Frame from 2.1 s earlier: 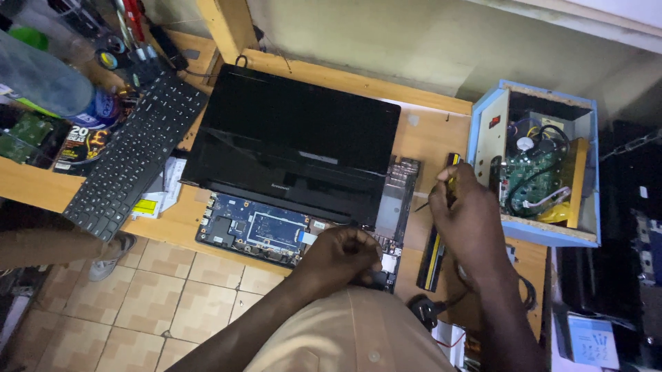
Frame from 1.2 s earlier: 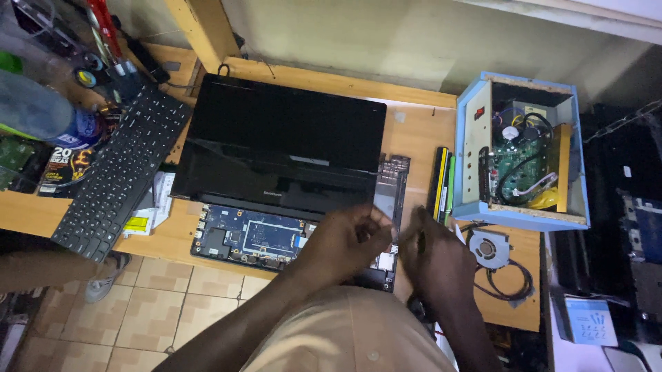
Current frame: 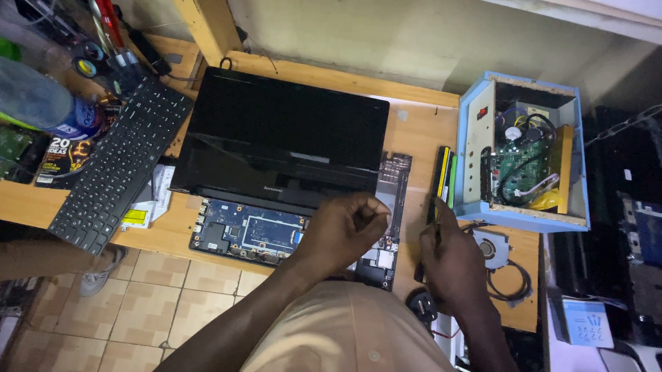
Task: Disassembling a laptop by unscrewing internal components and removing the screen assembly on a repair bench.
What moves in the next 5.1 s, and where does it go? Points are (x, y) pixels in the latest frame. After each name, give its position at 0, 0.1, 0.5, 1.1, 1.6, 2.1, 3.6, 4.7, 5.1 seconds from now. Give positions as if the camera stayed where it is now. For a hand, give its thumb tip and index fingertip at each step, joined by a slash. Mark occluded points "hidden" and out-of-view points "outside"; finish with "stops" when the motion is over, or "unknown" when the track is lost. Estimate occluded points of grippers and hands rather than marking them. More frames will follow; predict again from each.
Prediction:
small yellow and black screwdriver: (437, 225) (437, 218) (439, 227) (435, 229) (439, 192) (416, 155) (415, 171) (426, 165) (413, 168)
left hand: (386, 220)/(388, 222) (387, 222)/(388, 222) (399, 229)/(403, 224) (394, 236)/(393, 233) (380, 233)/(382, 216) (362, 229)/(360, 221) (353, 227)/(356, 223) stops
right hand: (429, 232)/(437, 198) (439, 238)/(431, 215) (414, 225)/(407, 227) (405, 232)/(407, 234) (416, 193)/(423, 189) (401, 167)/(406, 168) (410, 185)/(406, 165) (422, 172)/(410, 163) (411, 177)/(403, 161)

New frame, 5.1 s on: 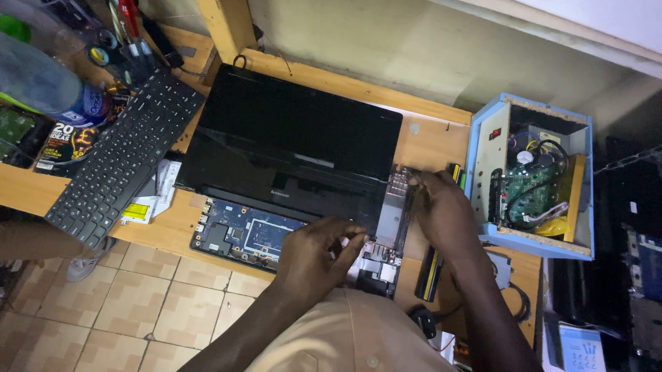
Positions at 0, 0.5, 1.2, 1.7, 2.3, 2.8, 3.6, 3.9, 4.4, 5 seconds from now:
small yellow and black screwdriver: (422, 183) (424, 184) (440, 177) (409, 214) (375, 207) (376, 206) (372, 204) (376, 206) (376, 204) (369, 205)
left hand: (363, 238)/(365, 232) (362, 232)/(359, 228) (355, 241)/(349, 231) (354, 248)/(355, 248) (364, 244)/(365, 244) (367, 245)/(365, 243) (360, 242)/(364, 243) stops
right hand: (419, 192)/(412, 175) (423, 188)/(412, 181) (432, 177)/(428, 182) (398, 219)/(396, 212) (377, 188)/(371, 203) (374, 189)/(369, 204) (374, 177)/(366, 199) (381, 178)/(371, 199) (359, 187)/(386, 196) (355, 194)/(368, 201)

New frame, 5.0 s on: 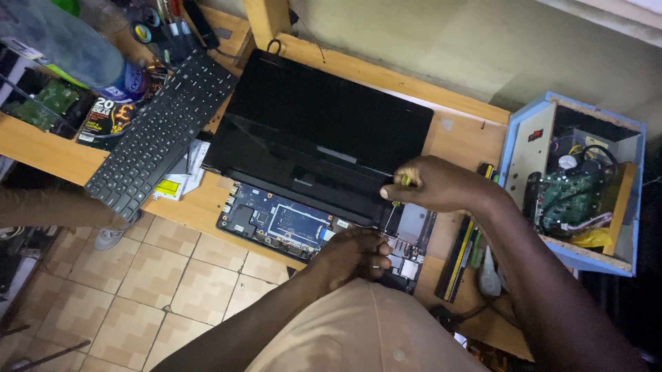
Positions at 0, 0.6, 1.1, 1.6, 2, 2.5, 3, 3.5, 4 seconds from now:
right hand: (384, 188)/(397, 197) (379, 167)/(384, 186) (399, 174)/(388, 184) (397, 174)/(387, 184) (392, 184)/(383, 186) (394, 178)/(384, 183) (395, 183)/(387, 184) (397, 185)/(388, 186) (404, 179)/(397, 184)

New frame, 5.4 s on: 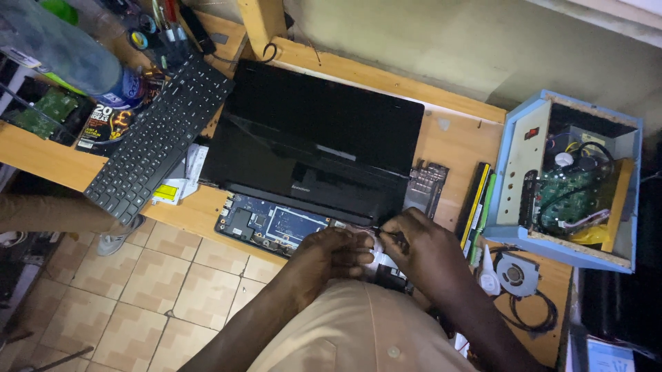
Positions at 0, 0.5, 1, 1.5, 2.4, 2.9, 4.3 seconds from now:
small yellow and black screwdriver: (397, 237) (412, 226) (406, 221) (409, 219) (409, 220) (403, 221) (453, 207)
left hand: (353, 237)/(356, 239) (354, 229)/(366, 235) (357, 230)/(369, 236) (353, 232)/(369, 233) (349, 226)/(352, 230) (354, 231)/(364, 235) (416, 195)/(412, 184)
right hand: (384, 237)/(388, 232) (387, 232)/(384, 235) (388, 230)/(383, 233) (385, 229)/(382, 236) (390, 228)/(387, 236) (388, 234)/(387, 237) (445, 209)/(456, 210)

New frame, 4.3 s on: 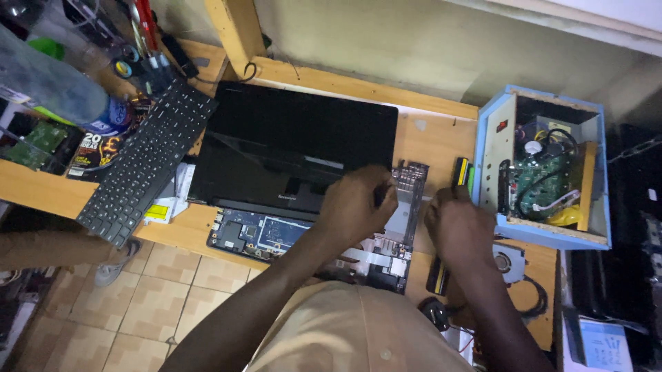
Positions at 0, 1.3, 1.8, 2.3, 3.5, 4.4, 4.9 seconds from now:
small yellow and black screwdriver: (434, 204) (449, 200) (443, 207) hidden (425, 217) hidden hidden
left hand: (395, 193)/(390, 184) (411, 190)/(413, 188) (406, 187)/(407, 191) (405, 217)/(404, 200) (373, 256)/(383, 217) (371, 257)/(375, 216) (375, 249)/(376, 212)
right hand: (427, 205)/(438, 206) (422, 188)/(422, 178) (416, 197)/(418, 187) (410, 233)/(411, 223) (412, 209)/(402, 206) (389, 232)/(384, 233) (384, 230)/(381, 230)

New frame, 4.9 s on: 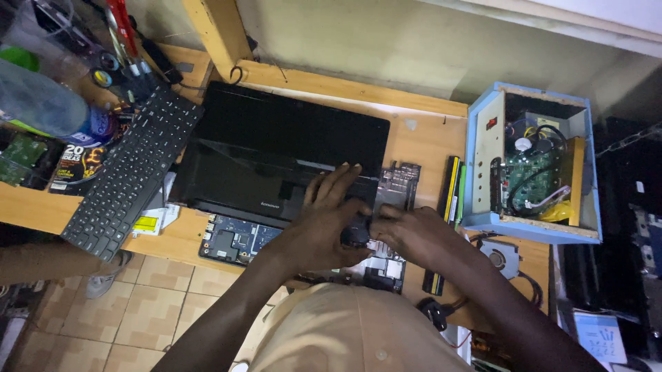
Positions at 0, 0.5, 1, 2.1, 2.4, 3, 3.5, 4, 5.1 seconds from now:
small yellow and black screwdriver: hidden hidden hidden (427, 195) (417, 179) (416, 181) (423, 188) (414, 177) hidden
left hand: (368, 254)/(368, 216) (363, 256)/(363, 218) (362, 255)/(361, 220) (381, 202)/(380, 179) (392, 190)/(394, 160) (392, 197)/(394, 162) stops
right hand: (377, 234)/(374, 233) (385, 243)/(378, 240) (381, 247)/(380, 242) (406, 189)/(413, 187) (408, 172)/(416, 169) (404, 175)/(414, 173) (405, 189)/(412, 189) (402, 173)/(409, 173) (407, 181)/(408, 175)

